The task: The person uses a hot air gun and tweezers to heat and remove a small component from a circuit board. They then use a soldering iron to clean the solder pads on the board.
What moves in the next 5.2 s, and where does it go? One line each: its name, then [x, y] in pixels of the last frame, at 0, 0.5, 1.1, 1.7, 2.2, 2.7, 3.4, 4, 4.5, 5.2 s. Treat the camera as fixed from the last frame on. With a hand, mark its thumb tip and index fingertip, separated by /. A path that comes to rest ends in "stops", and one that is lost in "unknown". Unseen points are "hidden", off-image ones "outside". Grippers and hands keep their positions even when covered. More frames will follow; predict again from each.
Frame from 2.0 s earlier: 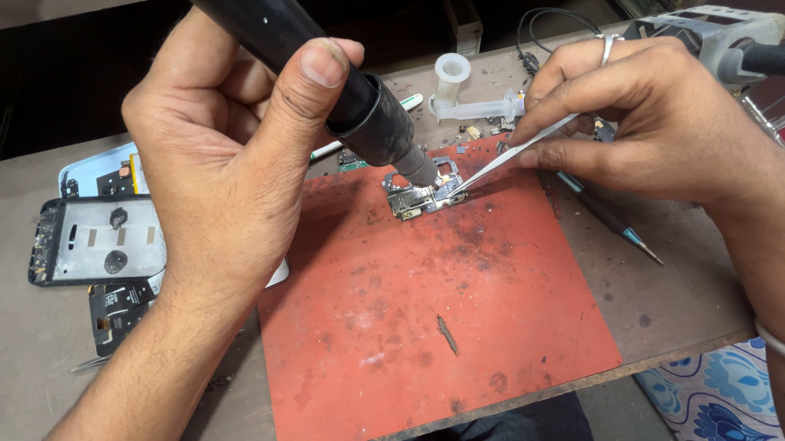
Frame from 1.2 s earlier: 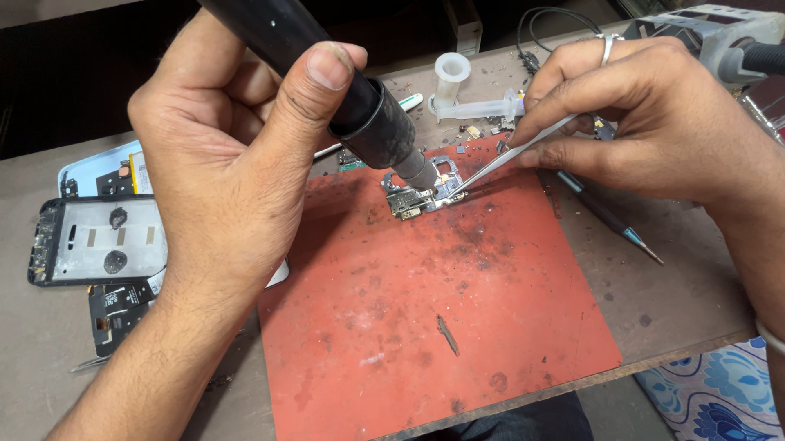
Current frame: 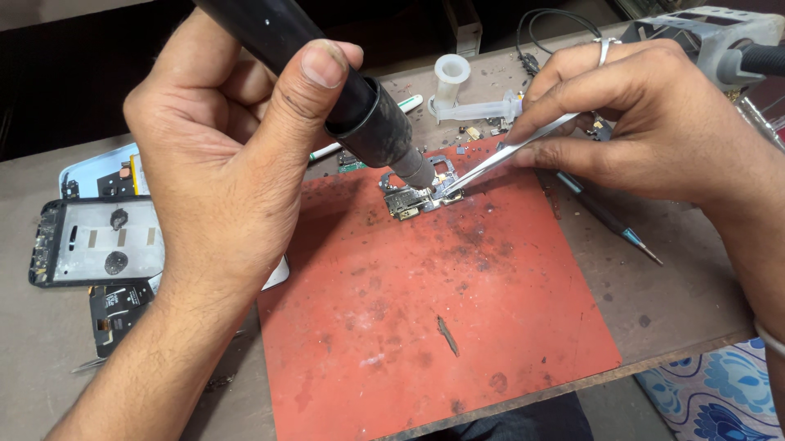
left hand: [330, 52]/[312, 52] [329, 52]/[315, 54] [323, 57]/[309, 49] [328, 54]/[315, 53] [323, 57]/[310, 50] [321, 52]/[308, 48] [325, 54]/[306, 28] [324, 56]/[304, 28] [325, 54]/[304, 24] [324, 52]/[303, 19]

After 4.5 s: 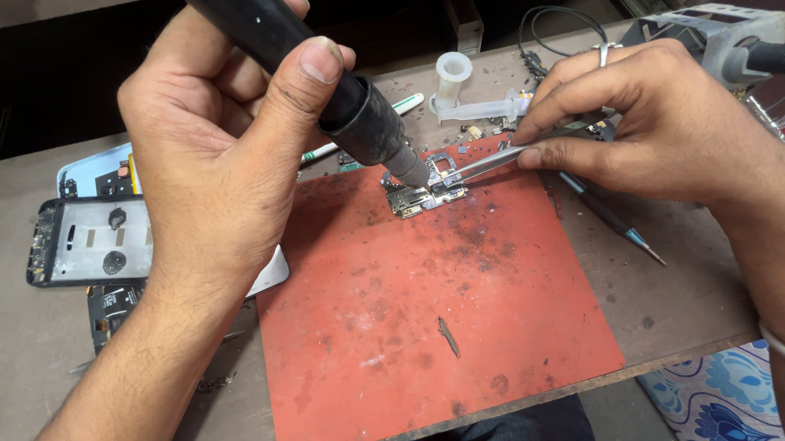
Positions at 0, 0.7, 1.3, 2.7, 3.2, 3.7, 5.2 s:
metal tweezers: [515, 151] [516, 149] [517, 146] [539, 129] [526, 142] [521, 144] [517, 147]
right hand: [528, 167]/[522, 140] [530, 163]/[517, 138] [529, 159]/[515, 138] [550, 130]/[546, 119] [539, 154]/[528, 127] [538, 159]/[526, 129] [531, 155]/[521, 135]

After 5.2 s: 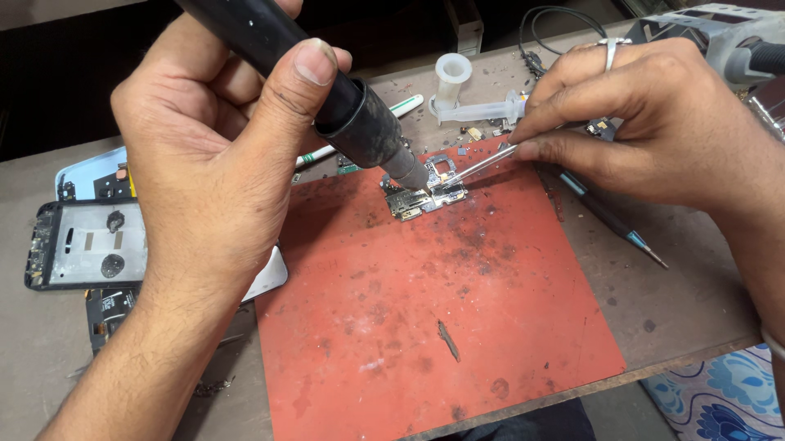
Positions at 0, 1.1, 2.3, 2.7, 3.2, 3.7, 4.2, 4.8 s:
black hot air gun: [309, 76] [303, 72] [303, 65] [291, 60] [288, 56] [284, 57] [286, 58] [292, 54]
metal tweezers: [515, 147] [555, 126] [548, 80] [556, 55] [533, 93] [511, 123] [518, 128] [551, 88]
small square chip: [448, 184] [475, 169] stops
left hand: [319, 52]/[298, 16] [316, 50]/[291, 7] [322, 50]/[295, 4] [316, 52]/outside [313, 45]/outside [311, 41]/outside [314, 45]/outside [320, 44]/outside
right hand: [530, 155]/[520, 134] [562, 136]/[556, 113] [548, 84]/[562, 59] [569, 66]/[585, 34] [538, 101]/[542, 75] [501, 125]/[507, 122] [510, 125]/[512, 127] [556, 91]/[560, 82]

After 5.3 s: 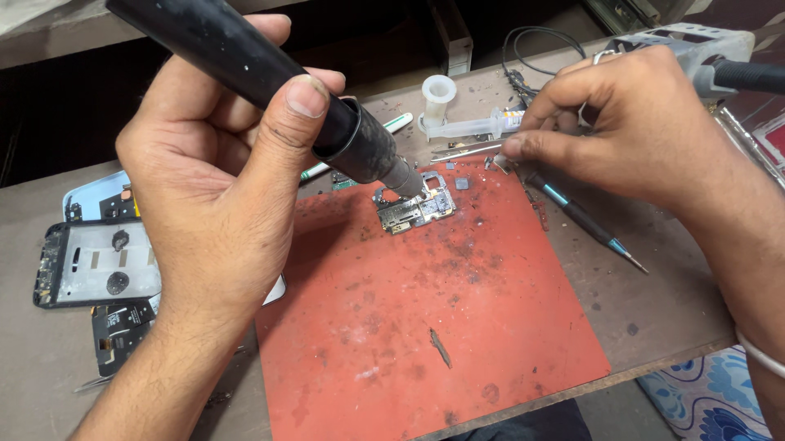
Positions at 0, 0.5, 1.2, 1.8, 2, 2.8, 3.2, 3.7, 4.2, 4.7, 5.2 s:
black hot air gun: [285, 92] [289, 95] [287, 92] [272, 86] [279, 84] outside outside outside [378, 5] stops
metal tweezers: [505, 145] [499, 150] [506, 151] [448, 153] stops
blue-handled soldering iron: [754, 76] [754, 76] [754, 76] [754, 76] [754, 76] outside outside outside outside outside [784, 140]
left hand: [312, 84]/[281, 33] [314, 87]/[284, 37] [315, 86]/[285, 38] [304, 83]/[274, 44] [296, 74]/[265, 37] [406, 15]/outside [434, 11]/[386, 10] [436, 19]/[411, 7] [448, 31]/outside [461, 27]/outside [462, 22]/outside
right hand: [515, 148]/[530, 133] [516, 123]/[539, 116] [531, 159]/[544, 152] [580, 94]/[587, 90] [638, 141]/[645, 148] [681, 62]/[718, 34] [729, 51]/[722, 46] [682, 101]/[673, 99] [687, 99]/[675, 111] [687, 95]/[671, 109] [675, 98]/[662, 109]

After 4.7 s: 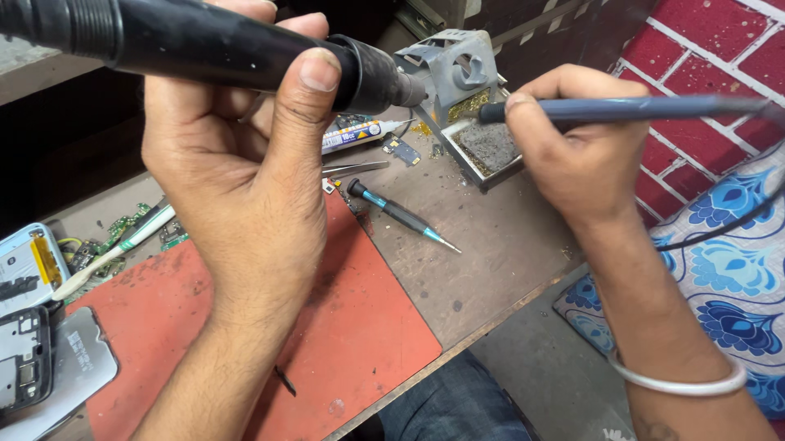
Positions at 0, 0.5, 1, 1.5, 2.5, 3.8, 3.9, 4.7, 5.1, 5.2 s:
black hot air gun: [245, 54] [246, 51] [249, 58] [247, 57] [251, 60] [70, 106] [62, 116] [54, 132] [59, 131] [61, 131]
blue-handled soldering iron: [589, 109] [577, 113] [576, 117] [580, 110] [578, 118] [483, 66] [456, 50] [390, 35] stops
left hand: [320, 62]/[267, 33] [319, 59]/[263, 30] [318, 66]/[262, 30] [316, 64]/[264, 34] [318, 69]/[270, 41] [136, 103]/[81, 81] [134, 111]/[75, 89] [132, 129]/[73, 111] stops
right hand: [515, 89]/[509, 101] [509, 93]/[503, 102] [511, 93]/[501, 103] [514, 86]/[504, 100] [511, 88]/[505, 101] [427, 91]/[424, 92] [404, 77]/[407, 84] [357, 54]/[365, 69] [357, 61]/[365, 76] [357, 62]/[365, 76]

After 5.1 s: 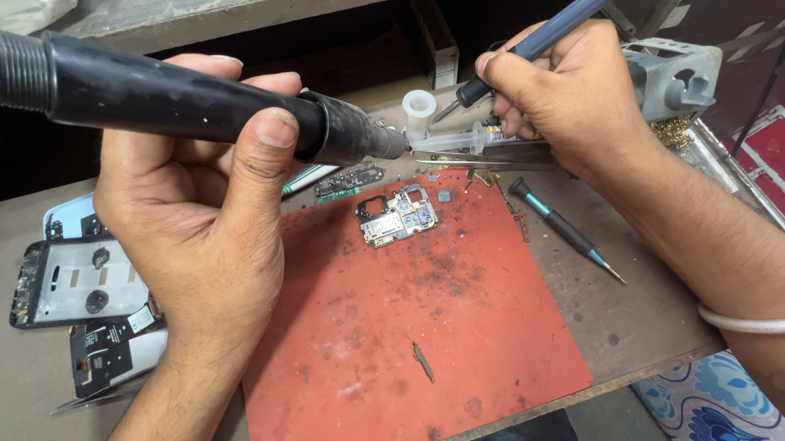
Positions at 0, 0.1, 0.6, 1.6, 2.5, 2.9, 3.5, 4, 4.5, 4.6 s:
black hot air gun: [215, 108] [217, 107] [216, 107] [214, 108] [218, 115] [204, 121] [213, 125] stops
blue-handled soldering iron: [542, 39] [542, 39] [543, 41] [543, 40] [604, 29] [595, 128] [596, 179] stops
left hand: [276, 114]/[232, 88] [276, 114]/[233, 87] [275, 112]/[232, 87] [275, 112]/[231, 88] [274, 117]/[233, 90] [250, 107]/[231, 100] [259, 113]/[238, 103] [266, 111]/[244, 101] [254, 113]/[238, 102] [253, 111]/[237, 102]
right hand: [489, 60]/[493, 76] [488, 61]/[493, 76] [489, 61]/[491, 78] [488, 61]/[490, 77] [593, 20]/[578, 42] [525, 147]/[509, 136] [497, 205]/[495, 192] [497, 208]/[493, 196] stops

